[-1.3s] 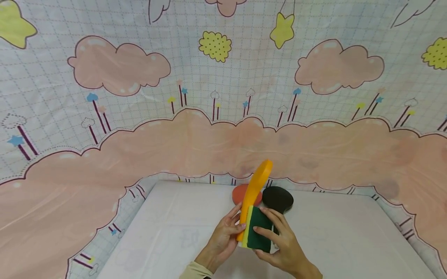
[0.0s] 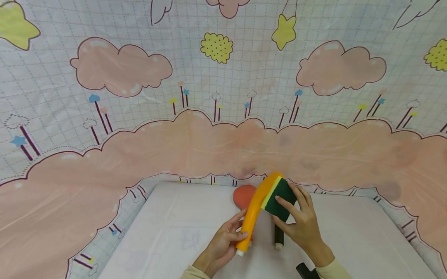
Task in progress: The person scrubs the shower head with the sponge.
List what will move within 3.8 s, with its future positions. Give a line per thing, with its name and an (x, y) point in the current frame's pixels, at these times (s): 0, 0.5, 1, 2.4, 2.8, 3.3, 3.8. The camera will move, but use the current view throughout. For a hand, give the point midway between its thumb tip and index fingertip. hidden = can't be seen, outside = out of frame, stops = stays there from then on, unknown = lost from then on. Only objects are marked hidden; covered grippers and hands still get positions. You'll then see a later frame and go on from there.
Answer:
orange shower head: (255, 206) (256, 201) (249, 200) (218, 200) (217, 203) stops
green and yellow sponge: (279, 199) (267, 218) (260, 229) (308, 223) stops
left hand: (244, 220) (244, 216) (239, 213) (212, 212) stops
right hand: (269, 207) (253, 227) (249, 239) (298, 229) (301, 229) (301, 225) (300, 223)

